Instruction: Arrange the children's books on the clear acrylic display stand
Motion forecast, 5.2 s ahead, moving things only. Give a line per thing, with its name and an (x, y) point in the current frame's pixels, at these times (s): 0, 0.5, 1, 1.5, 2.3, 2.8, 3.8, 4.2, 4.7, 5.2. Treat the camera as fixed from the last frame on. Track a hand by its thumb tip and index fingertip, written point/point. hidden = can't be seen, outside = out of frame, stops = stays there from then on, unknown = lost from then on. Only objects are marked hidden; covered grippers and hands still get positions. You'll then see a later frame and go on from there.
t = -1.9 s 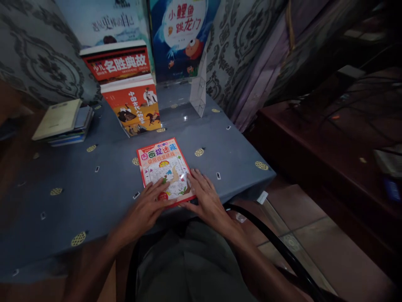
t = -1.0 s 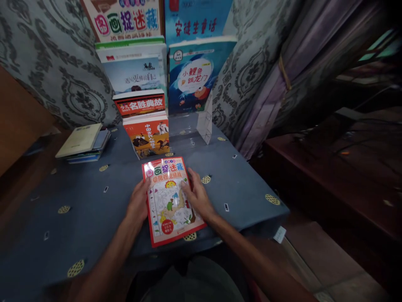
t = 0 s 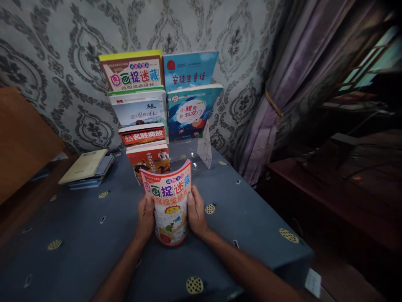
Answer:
red-bordered picture puzzle book: (170, 208) (166, 205) (164, 190) (163, 193) (161, 192) (163, 188) (187, 169) (198, 123) (197, 97) (194, 103)
left hand: (151, 194)/(160, 194) (158, 208)/(151, 186) (159, 200)/(141, 186) (153, 199)/(146, 189) (144, 193)/(144, 193) (144, 193)/(145, 193) (168, 171)/(168, 175) (179, 129)/(181, 128) (170, 106)/(171, 111) (170, 111)/(170, 115)
right hand: (188, 192)/(181, 195) (177, 204)/(178, 193) (183, 192)/(184, 193) (183, 192)/(180, 188) (188, 189)/(183, 195) (188, 188)/(183, 191) (208, 165)/(202, 167) (218, 123)/(214, 129) (218, 98)/(212, 101) (214, 104)/(210, 106)

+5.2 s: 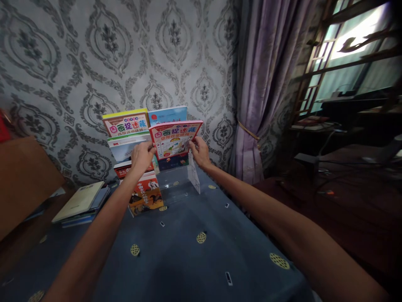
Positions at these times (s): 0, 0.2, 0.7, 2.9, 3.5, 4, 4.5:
red-bordered picture puzzle book: (174, 141) (174, 141) (172, 149) stops
right hand: (189, 141)/(187, 141) (189, 141)/(187, 142) (187, 147)/(187, 146) (175, 154)/(175, 156) (169, 154)/(168, 155) (167, 153)/(162, 148) (169, 154)/(163, 149)

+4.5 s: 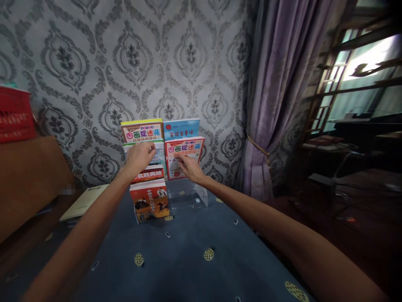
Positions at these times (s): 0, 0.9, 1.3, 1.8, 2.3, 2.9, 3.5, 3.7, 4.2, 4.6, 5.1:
cream and green paperback book: (84, 202) (84, 202) (86, 200) (88, 198) (90, 197) (91, 197) (91, 196) (88, 198) (86, 205) (85, 206) (89, 207)
left hand: (153, 150)/(153, 150) (96, 215)/(89, 203) (86, 214)/(91, 204) (82, 211)/(87, 206) (82, 210)/(85, 207) (81, 212)/(86, 208) (82, 212)/(87, 207) (80, 212)/(87, 209) (85, 218)/(91, 214) (92, 219)/(95, 216) (72, 215)/(71, 218)
right hand: (180, 163)/(174, 158) (179, 172)/(176, 167) (180, 200)/(177, 197) (161, 246)/(156, 245) (162, 250)/(155, 251) (184, 194)/(181, 185) (188, 211)/(183, 200) (189, 211)/(182, 199) (189, 214)/(183, 204) (187, 219)/(183, 214) (186, 220)/(184, 216)

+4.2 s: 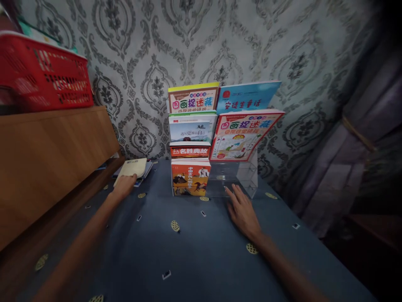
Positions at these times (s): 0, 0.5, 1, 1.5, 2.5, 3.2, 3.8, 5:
cream and green paperback book: (132, 170) (131, 171) (133, 172) (135, 183) (162, 230) (180, 244) (189, 247) (185, 258)
left hand: (131, 181)/(135, 178) (137, 182)/(138, 181) (121, 176)/(120, 178) (126, 192)/(122, 185) (143, 220)/(144, 210) (164, 228)/(167, 217) (193, 235)/(192, 222) (159, 224)/(161, 217)
right hand: (231, 202)/(225, 189) (228, 206)/(223, 199) (227, 207)/(223, 201) (226, 207)/(223, 202) (216, 213)/(209, 210) (177, 238)/(182, 217) (198, 233)/(198, 216) unknown

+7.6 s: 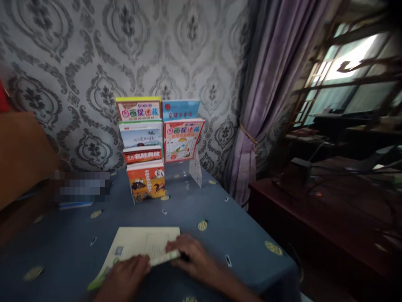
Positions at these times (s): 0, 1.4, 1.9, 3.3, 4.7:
cream and green paperback book: (141, 250) (159, 252) (160, 254) (156, 255) (157, 249)
left hand: (141, 268)/(150, 267) (137, 229)/(140, 224) (139, 232)/(136, 221) (162, 248)/(163, 233) (146, 233)/(145, 231)
right hand: (170, 263)/(165, 252) (167, 221)/(169, 222) (146, 230)/(149, 213) outside/(164, 292) (165, 245)/(172, 222)

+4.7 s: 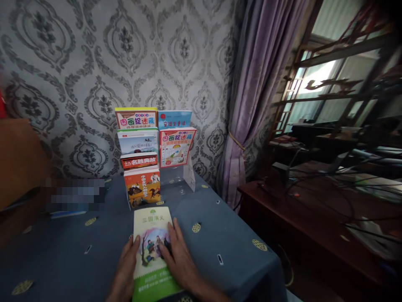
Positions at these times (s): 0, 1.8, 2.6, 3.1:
cream and green paperback book: (154, 250) (161, 233) (162, 241) (160, 242)
left hand: (143, 235)/(141, 233) (141, 217)/(148, 222) unknown
right hand: (161, 245)/(167, 223) (175, 215)/(167, 214) (174, 217)/(165, 220) (173, 218)/(170, 227)

